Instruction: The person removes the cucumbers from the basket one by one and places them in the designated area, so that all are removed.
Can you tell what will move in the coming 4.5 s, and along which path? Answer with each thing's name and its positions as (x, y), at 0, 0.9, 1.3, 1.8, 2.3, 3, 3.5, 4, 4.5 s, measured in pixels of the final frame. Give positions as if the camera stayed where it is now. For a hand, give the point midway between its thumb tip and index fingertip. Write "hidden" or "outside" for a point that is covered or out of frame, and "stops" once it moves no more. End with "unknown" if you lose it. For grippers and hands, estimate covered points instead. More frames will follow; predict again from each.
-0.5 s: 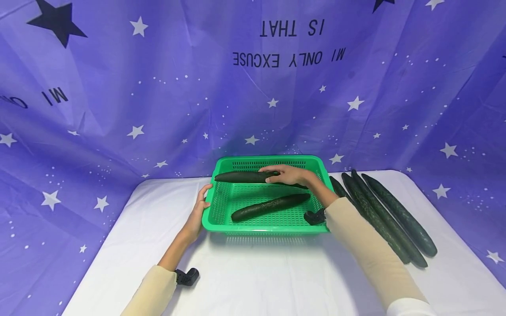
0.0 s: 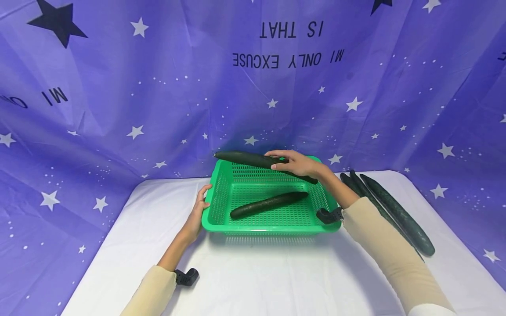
long dark green cucumber: (267, 162) (328, 156) (373, 171) (411, 194) (418, 205) (411, 213) stops
right hand: (267, 161) (328, 157) (368, 168) (403, 187) (410, 198) (406, 204) (398, 197) (346, 181) (295, 191)

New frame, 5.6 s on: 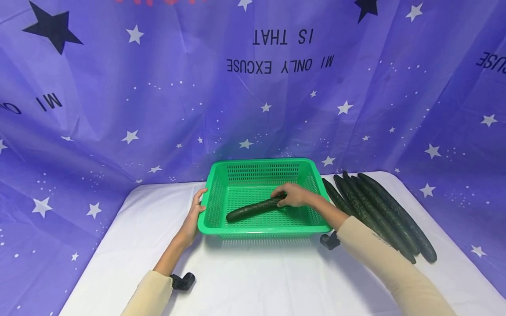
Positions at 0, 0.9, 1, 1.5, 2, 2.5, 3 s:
bumpy dark green cucumber: (264, 206) (260, 200) (261, 196) (266, 179) (302, 174) (353, 168) (395, 178)
right hand: (273, 203) (270, 199) (271, 196) (279, 181) (314, 179) (365, 175) (404, 185)

